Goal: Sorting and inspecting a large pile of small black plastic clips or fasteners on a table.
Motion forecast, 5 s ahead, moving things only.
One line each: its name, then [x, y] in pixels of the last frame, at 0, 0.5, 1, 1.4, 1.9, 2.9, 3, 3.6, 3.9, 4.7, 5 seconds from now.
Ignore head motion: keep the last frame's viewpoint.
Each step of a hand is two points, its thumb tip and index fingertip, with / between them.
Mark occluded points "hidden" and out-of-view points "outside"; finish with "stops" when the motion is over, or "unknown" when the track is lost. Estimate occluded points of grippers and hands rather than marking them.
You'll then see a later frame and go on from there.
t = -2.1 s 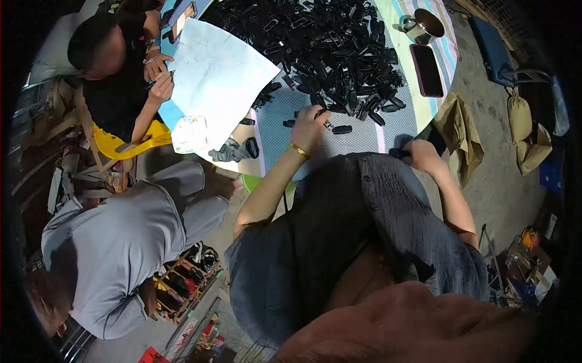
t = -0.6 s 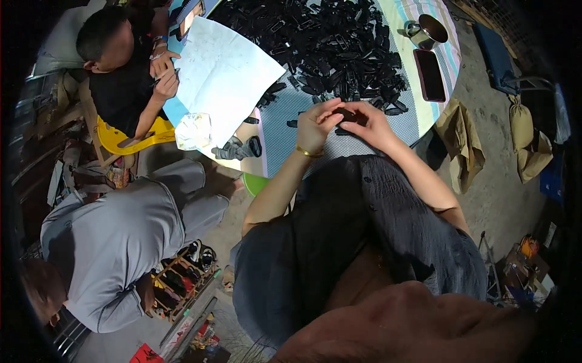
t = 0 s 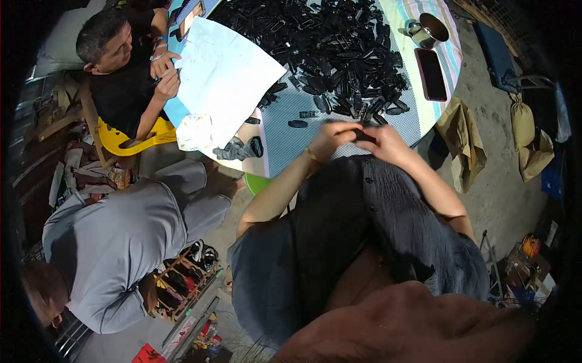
black oblong plastic clip: [297, 123] [297, 123] [297, 123] [297, 123] [297, 123] [326, 117] [334, 116] [322, 107] [340, 103] [348, 118] [355, 126]
black oblong plastic clip: [308, 114] [309, 112] [311, 110] [328, 108] [336, 112] hidden hidden hidden hidden hidden hidden
black plastic clip frame: hidden hidden hidden hidden hidden hidden hidden [375, 69] [349, 106] [348, 118] [355, 127]
left hand: [349, 133]/[355, 127] [321, 112]/[322, 105] [308, 111]/[305, 105] [322, 112]/[320, 101] [325, 111]/[327, 103] [324, 127]/[323, 109] [332, 124]/[331, 106] [328, 106]/[325, 95] [340, 111]/[336, 93] [337, 115]/[341, 102] [343, 126]/[348, 117]
right hand: [362, 145]/[362, 134] [378, 130]/[382, 130] [326, 107]/[327, 105] [330, 116]/[330, 107] [332, 121]/[335, 113] [392, 133]/[394, 130] [384, 100]/[384, 94] [374, 73]/[377, 70] [353, 105]/[346, 106] [342, 129]/[342, 127] [345, 136]/[344, 128]

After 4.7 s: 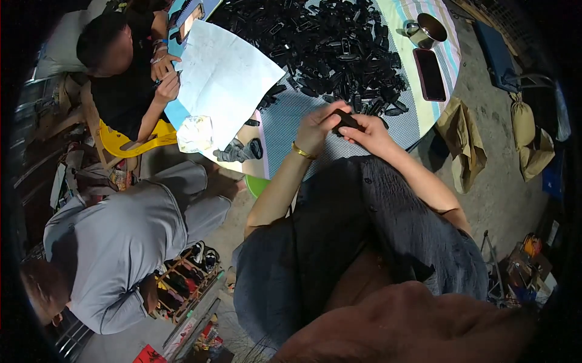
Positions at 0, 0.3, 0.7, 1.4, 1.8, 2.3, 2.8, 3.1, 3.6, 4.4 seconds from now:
black oblong plastic clip: hidden hidden [347, 132] [342, 110] [338, 103] [346, 107] [346, 111] [350, 113] [360, 126] hidden
black oblong plastic clip: [346, 119] [352, 127] [400, 153] hidden hidden hidden hidden hidden hidden hidden
black plastic clip frame: [347, 120] [353, 128] [400, 153] hidden hidden hidden hidden hidden hidden hidden
black plastic clip frame: hidden hidden hidden hidden [359, 71] [351, 110] [350, 113] [352, 114] [361, 127] hidden
left hand: [336, 117]/[340, 104] [342, 127]/[347, 118] [348, 139]/[346, 127] [341, 114]/[347, 108] [336, 110]/[341, 99] [341, 114]/[340, 101] [344, 116]/[342, 101] [340, 112]/[342, 100] [351, 124]/[358, 118] [332, 107]/[331, 98]
right hand: [341, 131]/[341, 129] [344, 137]/[343, 130] [399, 161]/[407, 158] [374, 64]/[368, 57] [358, 80]/[354, 60] [356, 106]/[349, 105] [354, 110]/[351, 110] [348, 121]/[348, 116] [353, 134]/[353, 127] [384, 141]/[388, 139]

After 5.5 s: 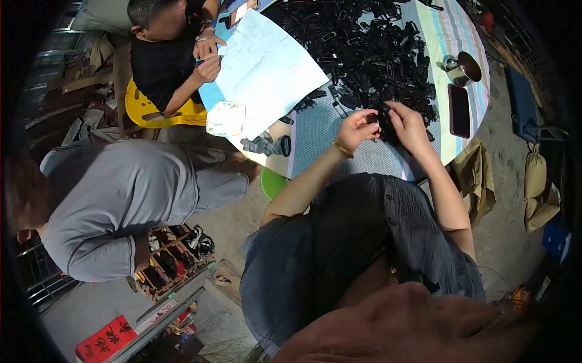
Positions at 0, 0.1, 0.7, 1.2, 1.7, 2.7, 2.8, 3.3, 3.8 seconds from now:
black oblong plastic clip: [372, 118] [374, 119] [381, 129] [379, 131] [382, 138] [423, 185] [423, 185] hidden hidden
black plastic clip frame: [386, 109] [383, 117] [397, 126] [383, 133] [383, 138] [423, 185] [423, 185] hidden hidden
left hand: [373, 125]/[374, 112] [374, 125]/[375, 112] [378, 136]/[382, 124] [374, 135]/[377, 123] [372, 133]/[380, 126] [354, 116]/[351, 106] [356, 115]/[353, 105] [362, 106]/[363, 89] [364, 95]/[366, 88]
right hand: [391, 111]/[387, 103] [389, 119]/[385, 112] [396, 129]/[392, 111] [387, 132]/[383, 129] [379, 146]/[377, 142] [425, 190]/[427, 185] [426, 191]/[428, 187] [411, 162]/[412, 159] [373, 102]/[368, 92]

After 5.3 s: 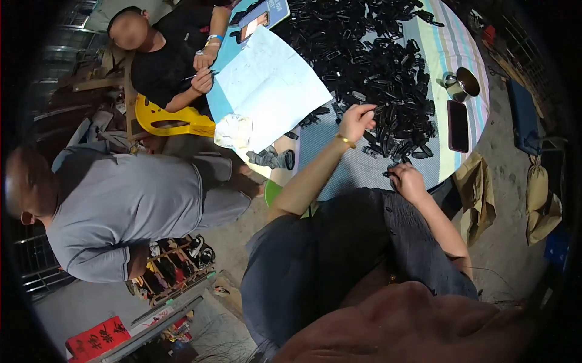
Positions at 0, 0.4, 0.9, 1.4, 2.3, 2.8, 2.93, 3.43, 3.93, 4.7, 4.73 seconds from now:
black oblong plastic clip: [374, 114] [382, 142] [382, 144] [382, 158] hidden hidden hidden hidden hidden hidden hidden
black oblong plastic clip: hidden hidden hidden hidden hidden [368, 132] [371, 131] [378, 134] [381, 140] [420, 194] [421, 193]
left hand: [372, 115]/[373, 109] [380, 151]/[385, 135] [379, 149]/[382, 139] [376, 153]/[383, 150] [365, 145]/[367, 139] [365, 136]/[366, 126] [367, 136]/[367, 126] [372, 137]/[373, 128] [368, 134]/[373, 129] [368, 142]/[369, 131] [370, 137]/[371, 126]
right hand: [394, 177]/[391, 171] [391, 143]/[387, 139] [389, 147]/[386, 145] [376, 166]/[378, 166] [398, 135]/[400, 131] [391, 114]/[394, 107] [384, 124]/[384, 117] [386, 138]/[384, 131] [378, 143]/[382, 134] [420, 204]/[424, 201] [420, 203]/[423, 200]

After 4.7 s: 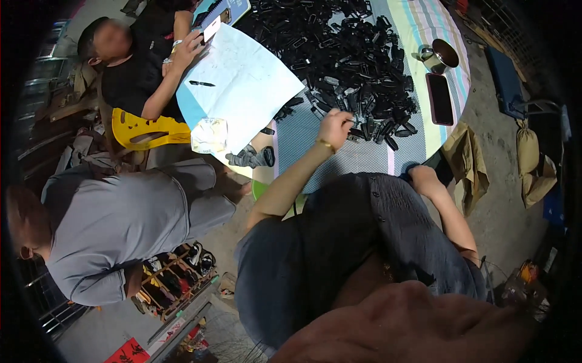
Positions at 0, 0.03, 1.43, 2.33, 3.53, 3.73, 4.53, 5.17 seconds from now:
left hand: [347, 126]/[346, 115] [348, 122]/[347, 110] [362, 130]/[362, 117] [358, 129]/[360, 117] [351, 144]/[351, 135] [348, 143]/[346, 134] stops
right hand: [410, 182]/[413, 178] [409, 181]/[413, 177] [375, 118]/[373, 98] [367, 126]/[369, 123] [388, 229]/[364, 247] [323, 267]/[254, 294] [333, 261]/[262, 292] [344, 260]/[327, 303]

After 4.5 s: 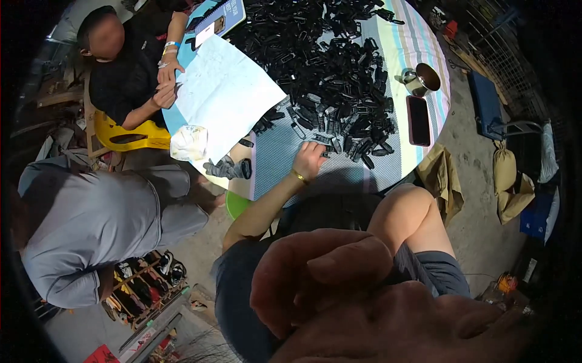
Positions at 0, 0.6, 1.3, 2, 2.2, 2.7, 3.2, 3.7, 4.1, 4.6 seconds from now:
black oblong plastic clip: [325, 154] [326, 153] [320, 151] [318, 140] [321, 137] [328, 134] [334, 135] [336, 143] [338, 152] [336, 179]
left hand: [324, 159]/[323, 150] [324, 160]/[324, 150] [320, 156]/[320, 147] [320, 146]/[322, 137] [318, 142]/[323, 136] [328, 139]/[332, 132] [326, 140]/[327, 127] [327, 141]/[329, 131] [330, 151]/[336, 143] [334, 165]/[331, 158]
right hand: [320, 267]/[245, 298] [327, 268]/[308, 311] [374, 278]/[354, 295] [363, 111]/[362, 108] [365, 112]/[364, 108] [335, 135]/[333, 128] [338, 146]/[338, 129] [334, 149]/[336, 138] [333, 162]/[334, 155] [377, 114]/[377, 109]

